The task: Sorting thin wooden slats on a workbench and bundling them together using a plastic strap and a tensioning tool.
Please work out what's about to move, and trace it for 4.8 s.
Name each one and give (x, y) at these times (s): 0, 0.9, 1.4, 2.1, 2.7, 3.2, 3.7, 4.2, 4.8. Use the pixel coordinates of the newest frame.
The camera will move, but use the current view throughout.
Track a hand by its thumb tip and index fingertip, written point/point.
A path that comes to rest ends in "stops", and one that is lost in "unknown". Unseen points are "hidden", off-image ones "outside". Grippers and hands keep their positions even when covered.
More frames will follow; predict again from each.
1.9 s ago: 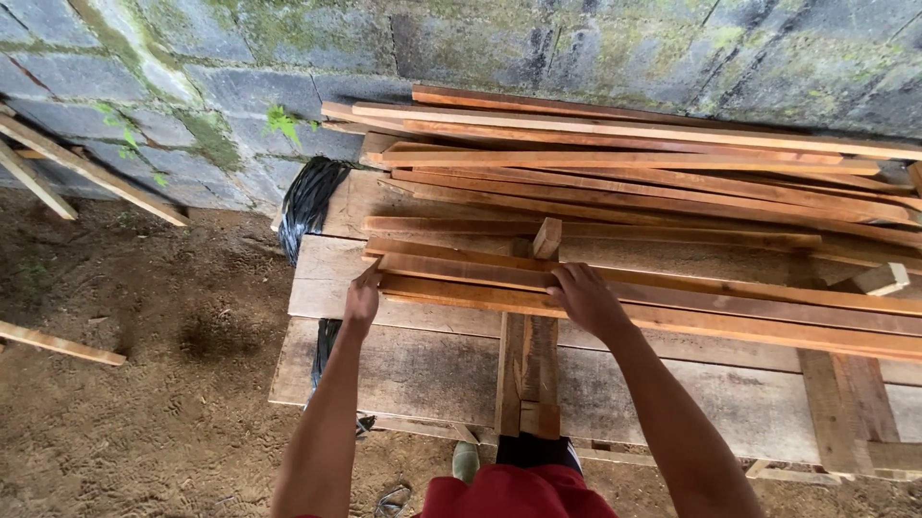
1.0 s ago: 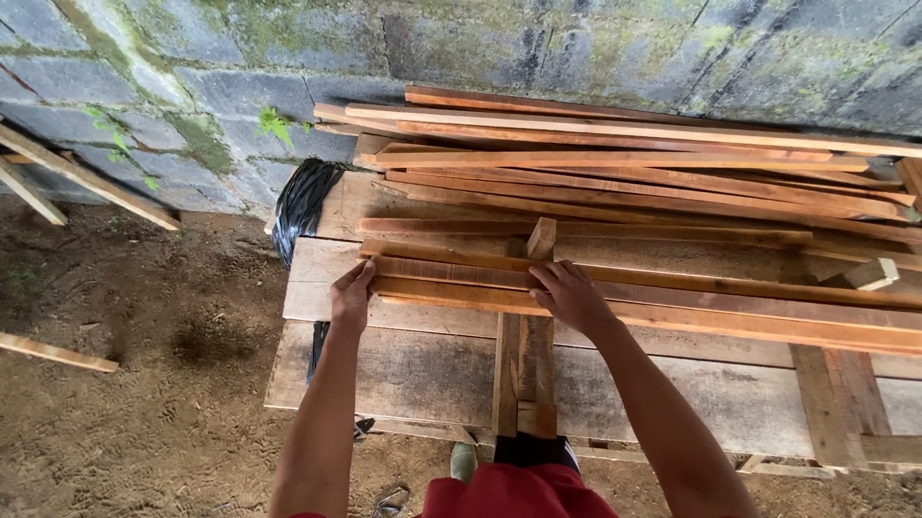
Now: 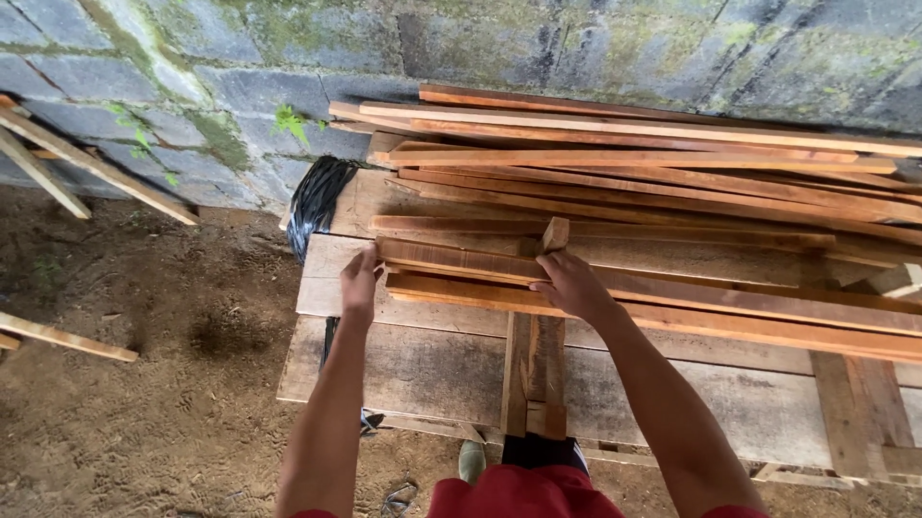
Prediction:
left hand: (373, 244)/(376, 247) (384, 271)/(390, 274) (396, 272)/(399, 275) (382, 263)/(393, 263) (383, 282)/(390, 283) (386, 267)/(391, 265) (357, 252)/(360, 252) (363, 262)/(375, 250) (370, 255)/(386, 249)
right hand: (535, 288)/(538, 260) (540, 293)/(542, 266) (546, 294)/(543, 268) (540, 291)/(539, 270) (538, 291)/(534, 272) (535, 289)/(528, 271) (522, 267)/(515, 253) (486, 260)/(491, 252) (490, 260)/(494, 257)

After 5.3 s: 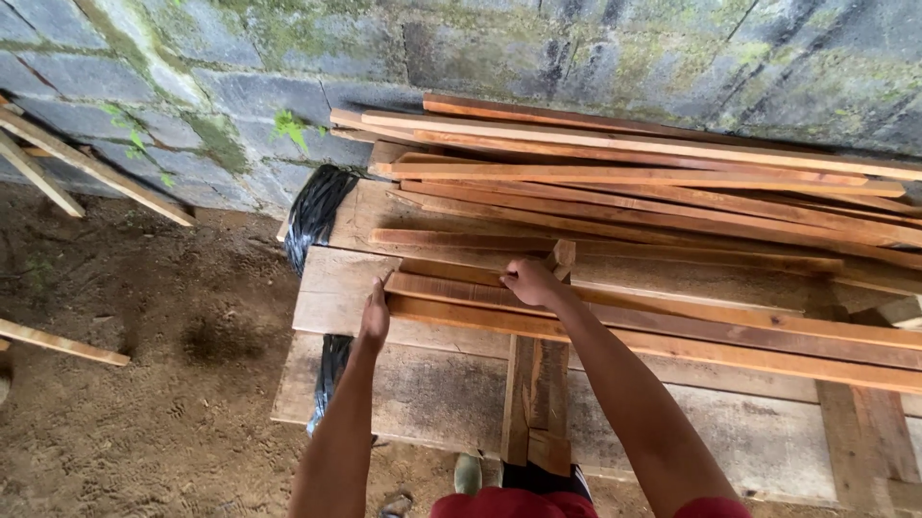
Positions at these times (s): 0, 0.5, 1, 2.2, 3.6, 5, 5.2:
dark brown saw-marked slat stack: (683, 327) (683, 327) (683, 327) (683, 327) (683, 327) (718, 329) (721, 326)
left hand: (379, 267)/(389, 286) (391, 275)/(396, 261) (484, 314)/(478, 266) (530, 343)/(547, 290) (615, 348)/(653, 302) (645, 326)/(635, 303) (644, 323)/(633, 301)
right hand: (502, 282)/(506, 274) (496, 281)/(498, 275) (554, 337)/(562, 289) (614, 354)/(633, 299) (781, 377)/(799, 320) (804, 349)/(809, 328) (806, 346)/(814, 324)

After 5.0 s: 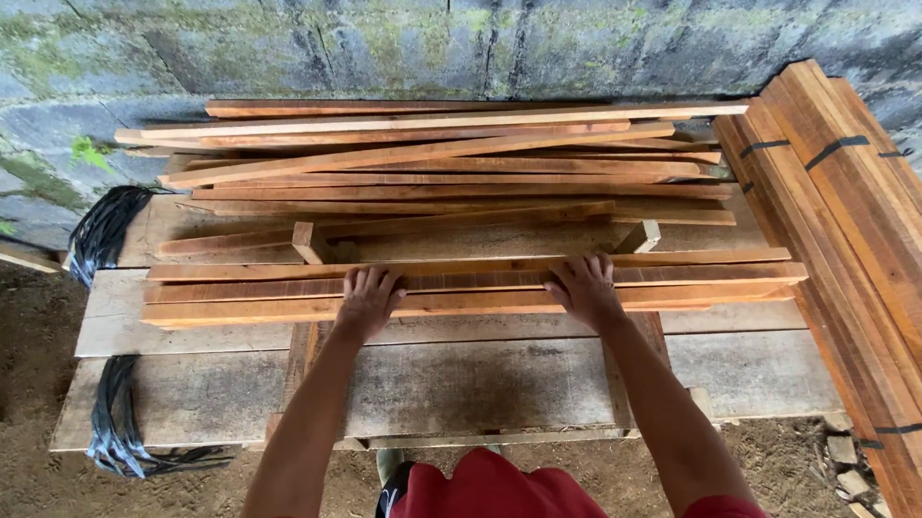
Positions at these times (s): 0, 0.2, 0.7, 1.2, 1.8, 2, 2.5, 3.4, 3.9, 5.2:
left hand: (406, 291)/(397, 271) (404, 288)/(395, 270) (400, 288)/(395, 272) (407, 316)/(399, 261) (410, 311)/(398, 258) (402, 276)/(385, 262) (397, 271)/(380, 256) (399, 272)/(392, 258) (401, 271)/(393, 257) (371, 300)/(371, 311)
right hand: (546, 286)/(551, 265) (545, 283)/(553, 261) (545, 280)/(552, 264) (534, 305)/(547, 253) (535, 310)/(546, 250) (542, 278)/(548, 248) (551, 269)/(561, 255) (544, 262)/(553, 254) (538, 268)/(548, 251) (585, 288)/(571, 309)

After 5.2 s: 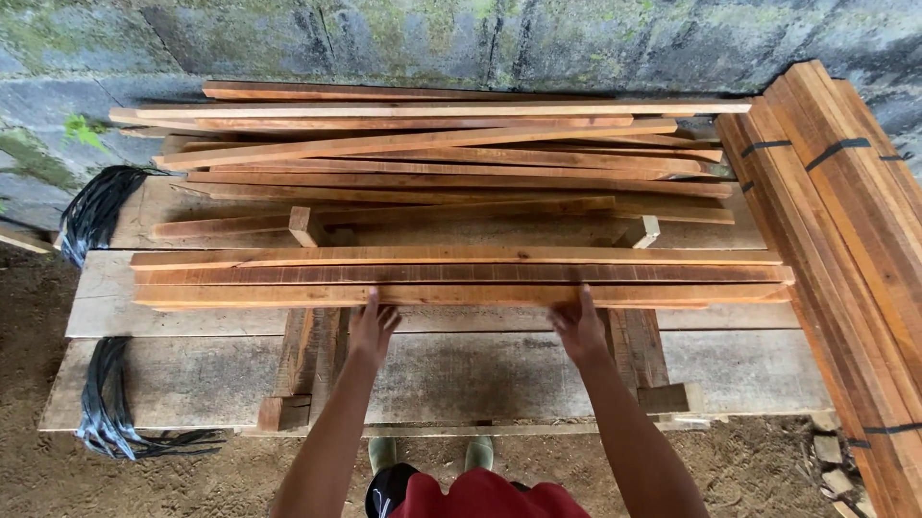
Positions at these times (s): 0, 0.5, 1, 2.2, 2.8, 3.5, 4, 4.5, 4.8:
light orange wooden slat stack: (468, 295) (468, 302) (466, 311) (461, 380) (470, 376) (469, 382) stops
dark brown saw-marked slat stack: (468, 273) (468, 273) (468, 273) (468, 273) (468, 273) (468, 273) (468, 273) (455, 276) (456, 302)
left hand: (373, 290)/(372, 301) (372, 296)/(372, 305) (372, 331)/(371, 293) (362, 393)/(357, 378) (432, 387)/(436, 369) (382, 392)/(351, 385) (361, 298)/(363, 313) (343, 274)/(338, 277) (343, 292)/(345, 298)
right hand: (588, 285)/(572, 306) (585, 287)/(576, 304) (556, 324)/(565, 298) (579, 393)/(580, 378) (516, 392)/(515, 372) (567, 382)/(578, 370) (583, 289)/(581, 304) (585, 267)/(580, 277) (591, 294)/(587, 300)

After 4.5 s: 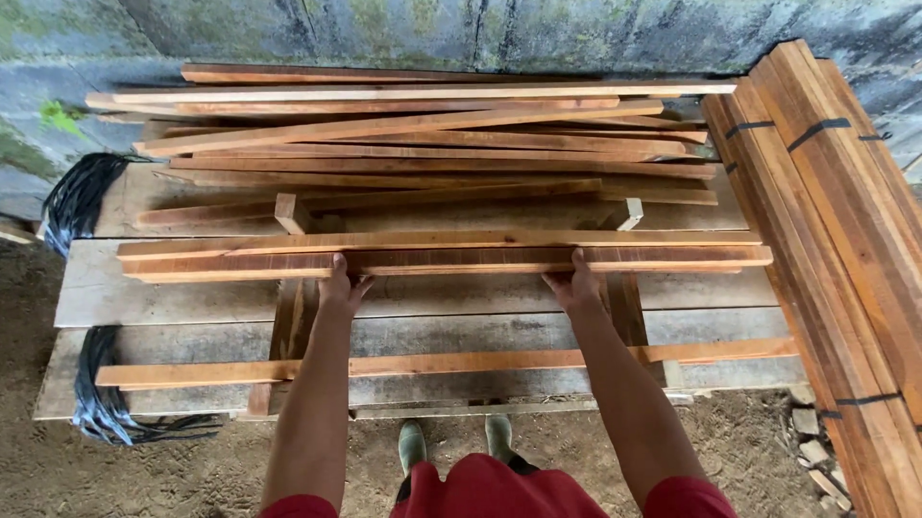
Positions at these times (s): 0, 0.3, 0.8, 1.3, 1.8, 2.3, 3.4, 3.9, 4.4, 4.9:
dark brown saw-marked slat stack: (451, 259) (453, 284) (461, 280) (465, 277) (470, 299) (465, 334) (474, 341) (467, 343) stops
left hand: (338, 259)/(333, 263) (339, 277)/(341, 283) (373, 298)/(359, 264) (360, 297)/(363, 274) (354, 322)/(352, 308) (378, 342)/(356, 347) (353, 381)/(355, 343) (351, 383)/(353, 345) (378, 305)/(365, 316) (363, 259)/(361, 275)
right hand: (580, 248)/(575, 258) (585, 274)/(581, 281) (545, 289)/(557, 269) (553, 296)/(553, 270) (555, 311)/(558, 295) (551, 344)/(564, 334) (586, 374)/(583, 339) (589, 376)/(590, 343) (572, 299)/(578, 305) (564, 252)/(562, 270)

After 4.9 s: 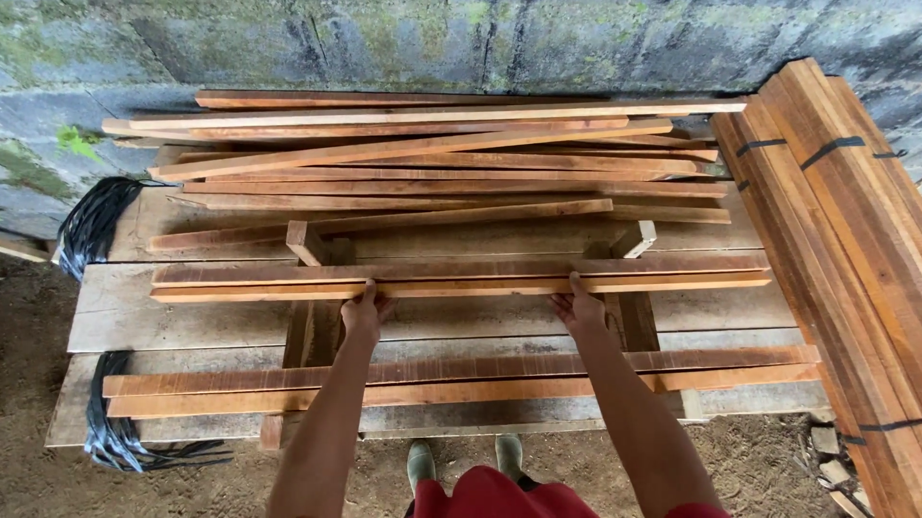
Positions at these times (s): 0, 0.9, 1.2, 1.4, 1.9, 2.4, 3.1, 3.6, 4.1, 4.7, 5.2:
orange knotted wooden slat stack: (464, 272) (465, 272) (469, 271) (466, 274) (469, 280) (472, 310) (471, 362) (465, 359) (467, 358) (475, 360) (463, 361)
left hand: (369, 279)/(366, 295) (374, 275)/(362, 291) (382, 299)/(382, 260) (378, 297)/(383, 270) (380, 299)/(384, 274) (382, 328)/(381, 308) (392, 351)/(372, 364) (433, 359)/(425, 356) (388, 348)/(381, 350) stops
right hand: (573, 271)/(571, 289) (567, 271)/(578, 283) (555, 292)/(558, 257) (557, 293)/(555, 268) (561, 293)/(558, 273) (566, 322)/(566, 304) (546, 364)/(570, 355) (488, 368)/(514, 362) (563, 353)/(585, 362) (570, 345)/(589, 360) (571, 346)/(586, 353)

